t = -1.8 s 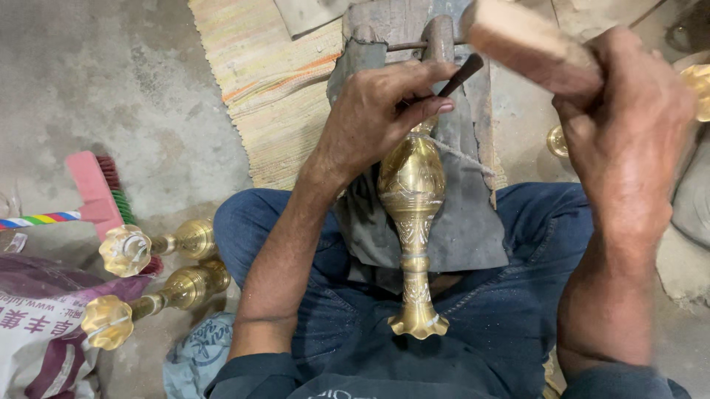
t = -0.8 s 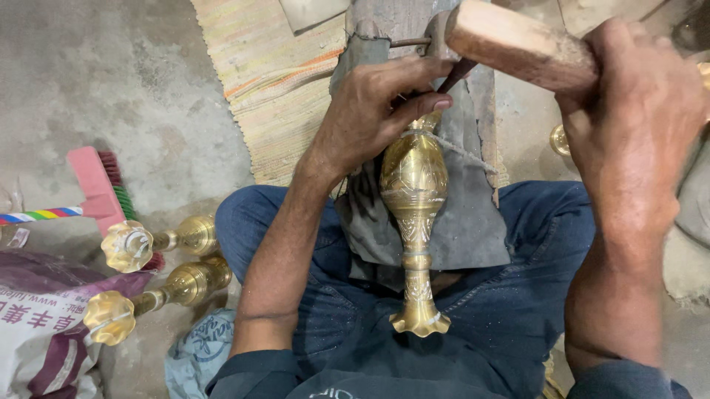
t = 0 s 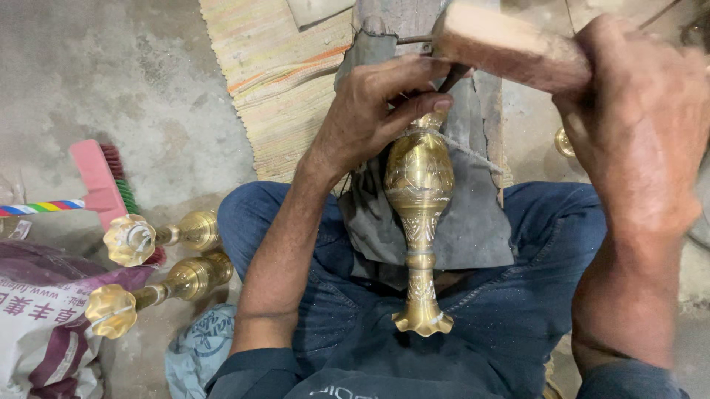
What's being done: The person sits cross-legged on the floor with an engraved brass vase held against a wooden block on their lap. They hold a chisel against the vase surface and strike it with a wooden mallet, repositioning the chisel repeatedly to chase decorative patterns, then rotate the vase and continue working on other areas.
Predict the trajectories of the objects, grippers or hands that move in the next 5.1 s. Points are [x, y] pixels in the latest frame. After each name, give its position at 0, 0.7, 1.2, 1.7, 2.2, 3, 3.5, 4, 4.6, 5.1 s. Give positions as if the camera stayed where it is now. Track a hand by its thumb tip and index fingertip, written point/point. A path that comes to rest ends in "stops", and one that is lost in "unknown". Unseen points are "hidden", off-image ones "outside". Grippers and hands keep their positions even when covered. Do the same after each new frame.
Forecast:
metal chisel: [449, 81] [432, 76] [429, 83] [334, 15] [469, 78] [472, 77] [469, 78] [466, 76] [459, 77] [435, 78]
wooden mallet block: [521, 51] [578, 24] [496, 51] [408, 70] [505, 43] [608, 48] [603, 45] [547, 50] [531, 51] [599, 28]
left hand: [443, 107]/[447, 69] [426, 109]/[434, 68] [428, 107]/[438, 68] [352, 40]/[352, 7] [459, 106]/[464, 64] [465, 104]/[472, 63] [460, 105]/[468, 66] [459, 104]/[466, 63] [450, 104]/[456, 62] [429, 109]/[439, 66]
right hand: [572, 92]/[603, 69] [552, 85]/[583, 60] [560, 83]/[582, 57] [425, 127]/[433, 98] [480, 100]/[498, 74] [582, 102]/[604, 81] [561, 96]/[593, 69] [565, 97]/[595, 70] [567, 100]/[591, 76] [542, 60]/[572, 64]

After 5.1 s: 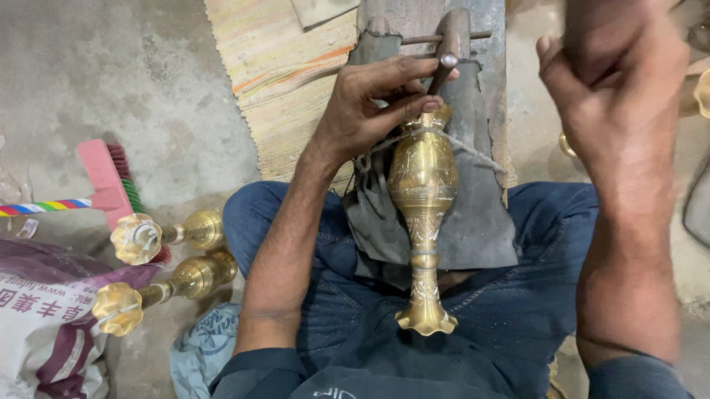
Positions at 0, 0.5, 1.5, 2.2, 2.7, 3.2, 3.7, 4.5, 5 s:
metal chisel: [439, 78] [434, 86] [353, 27] [475, 75] [472, 74] [469, 75] [464, 76] [457, 77] [432, 77]
wooden mallet block: [605, 28] [502, 52] [420, 60] [572, 41] [552, 52] [552, 48] [605, 47] [577, 36] [517, 34]
left hand: [433, 109]/[443, 65] [435, 109]/[444, 69] [367, 53]/[367, 19] [470, 99]/[472, 63] [466, 102]/[469, 62] [464, 103]/[467, 62] [458, 104]/[461, 63] [448, 105]/[452, 67] [427, 103]/[435, 65]
right hand: [547, 60]/[578, 64] [562, 83]/[582, 64] [444, 123]/[452, 104] [574, 96]/[601, 69] [586, 106]/[608, 88] [592, 103]/[615, 71] [580, 94]/[615, 52] [581, 94]/[604, 77] [566, 81]/[594, 53]

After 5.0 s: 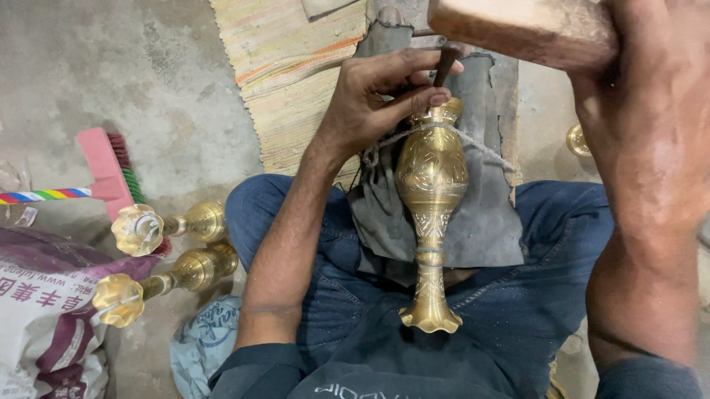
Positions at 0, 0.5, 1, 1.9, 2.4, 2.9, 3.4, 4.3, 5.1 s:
metal chisel: [443, 71] [439, 73] [442, 74] [484, 75] [493, 76] [486, 72] [484, 71] [472, 73] [449, 71]
wooden mallet block: [532, 28] [513, 34] [497, 34] [544, 43] [617, 53] [564, 51] [591, 43] [545, 49] [628, 35]
left hand: [436, 98]/[446, 58] [435, 100]/[445, 59] [435, 102]/[439, 74] [474, 102]/[480, 57] [477, 99]/[490, 59] [478, 97]/[486, 58] [474, 100]/[483, 57] [464, 101]/[469, 59] [445, 103]/[457, 61]
right hand: [581, 78]/[612, 49] [590, 71]/[600, 34] [563, 77]/[580, 52] [506, 84]/[530, 72] [589, 94]/[625, 66] [584, 102]/[619, 86] [596, 97]/[629, 82] [586, 95]/[620, 64] [578, 78]/[610, 48]

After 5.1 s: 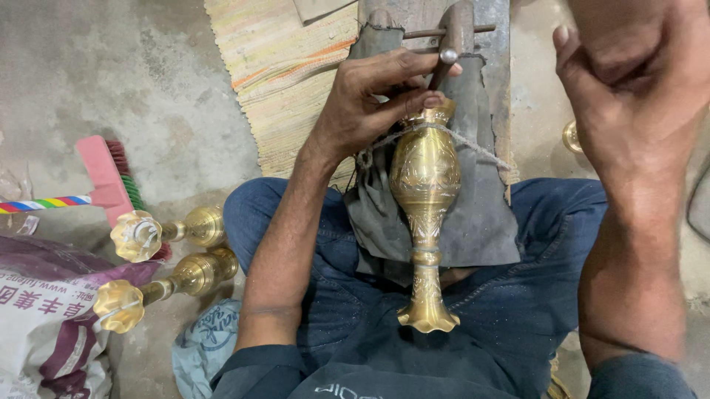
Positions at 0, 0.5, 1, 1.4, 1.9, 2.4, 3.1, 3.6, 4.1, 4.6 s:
metal chisel: [440, 72] [439, 72] [435, 83] [352, 19] [469, 77] [474, 73] [467, 69] [460, 72] [457, 69] [352, 26]
wooden mallet block: [616, 33] [555, 28] [481, 41] [424, 51] [536, 50] [561, 48] [602, 44] [535, 43] [583, 38] [594, 117]
left hand: [438, 104]/[448, 62] [432, 102]/[442, 67] [432, 104]/[439, 70] [365, 34]/outside [459, 103]/[466, 59] [465, 101]/[470, 60] [459, 103]/[460, 62] [451, 100]/[456, 57] [449, 101]/[454, 59] [369, 55]/[373, 38]
right hand: [568, 77]/[598, 46] [573, 85]/[589, 52] [544, 83]/[563, 49] [443, 119]/[449, 106] [522, 91]/[547, 61] [578, 84]/[618, 68] [575, 86]/[614, 48] [581, 86]/[609, 56] [584, 91]/[607, 66] [565, 172]/[607, 170]

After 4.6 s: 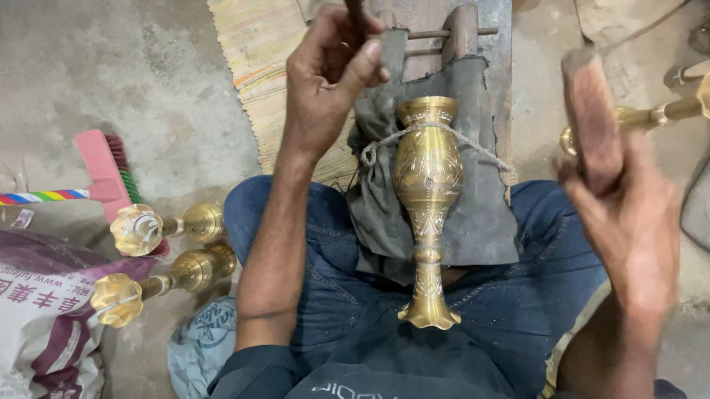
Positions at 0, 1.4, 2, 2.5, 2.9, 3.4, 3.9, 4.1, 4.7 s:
engraved brass vase: [428, 199] [495, 186] [502, 102] [457, 75] [431, 79] [428, 90] [428, 88] [428, 80] [428, 72]
metal chisel: [357, 24] [376, 84] [373, 99] [371, 109] [369, 124] hidden hidden hidden hidden
wooden mallet block: [593, 120] hidden [534, 313] [534, 313] [534, 313] [534, 313] [534, 313] hidden hidden
thin grey rope: [472, 144] [420, 92] [410, 115] hidden hidden hidden [481, 116] stops
left hand: [374, 53]/[378, 37] [410, 67]/[390, 62] [398, 94]/[389, 83] [399, 108]/[394, 95] [393, 128]/[395, 101] [391, 125]/[385, 95] [396, 162]/[385, 140] [395, 142]/[384, 116] [407, 118]/[389, 90]
right hand: [564, 173]/[605, 172] [524, 228]/[567, 206] [507, 72]/[543, 12] [422, 97]/[450, 7] [445, 5]/[415, 41] [473, 22]/outside [414, 183]/[454, 131] [420, 155]/[451, 100] [412, 139]/[453, 68]

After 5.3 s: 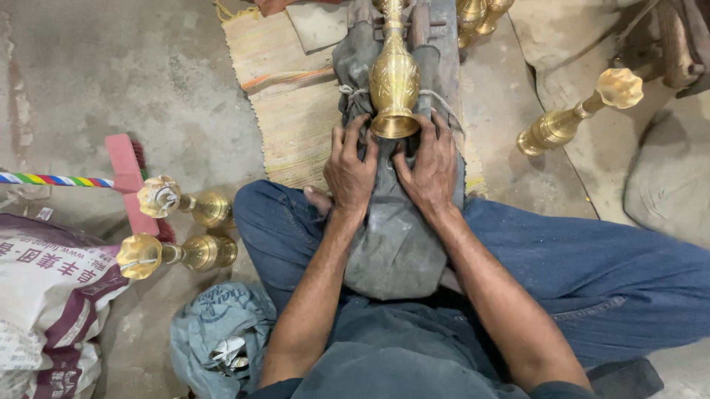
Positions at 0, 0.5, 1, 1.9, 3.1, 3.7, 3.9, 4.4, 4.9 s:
engraved brass vase: [394, 61] [394, 62] [393, 72] [396, 72] [396, 75] [393, 88] stops
grey padding cloth: [394, 216] [372, 198] [367, 198] [389, 215] stops
thin grey rope: [437, 98] [437, 98] [437, 98] [437, 98] [413, 189] [429, 149] [432, 148] [435, 147] [453, 159]
left hand: [378, 107]/[368, 82] [360, 211]/[329, 192] [332, 225]/[319, 206] [379, 95]/[375, 58] [423, 192]/[405, 180] [421, 136]/[412, 122] [421, 139]/[412, 115] [419, 140]/[410, 115] [416, 143]/[407, 118]
right hand: [384, 121]/[410, 67] [388, 144]/[407, 100] [388, 158]/[403, 116] [416, 153]/[417, 133] [413, 120]/[416, 107] [598, 151]/[591, 96] [512, 162]/[508, 108] [442, 165]/[436, 149] [476, 188]/[484, 174]

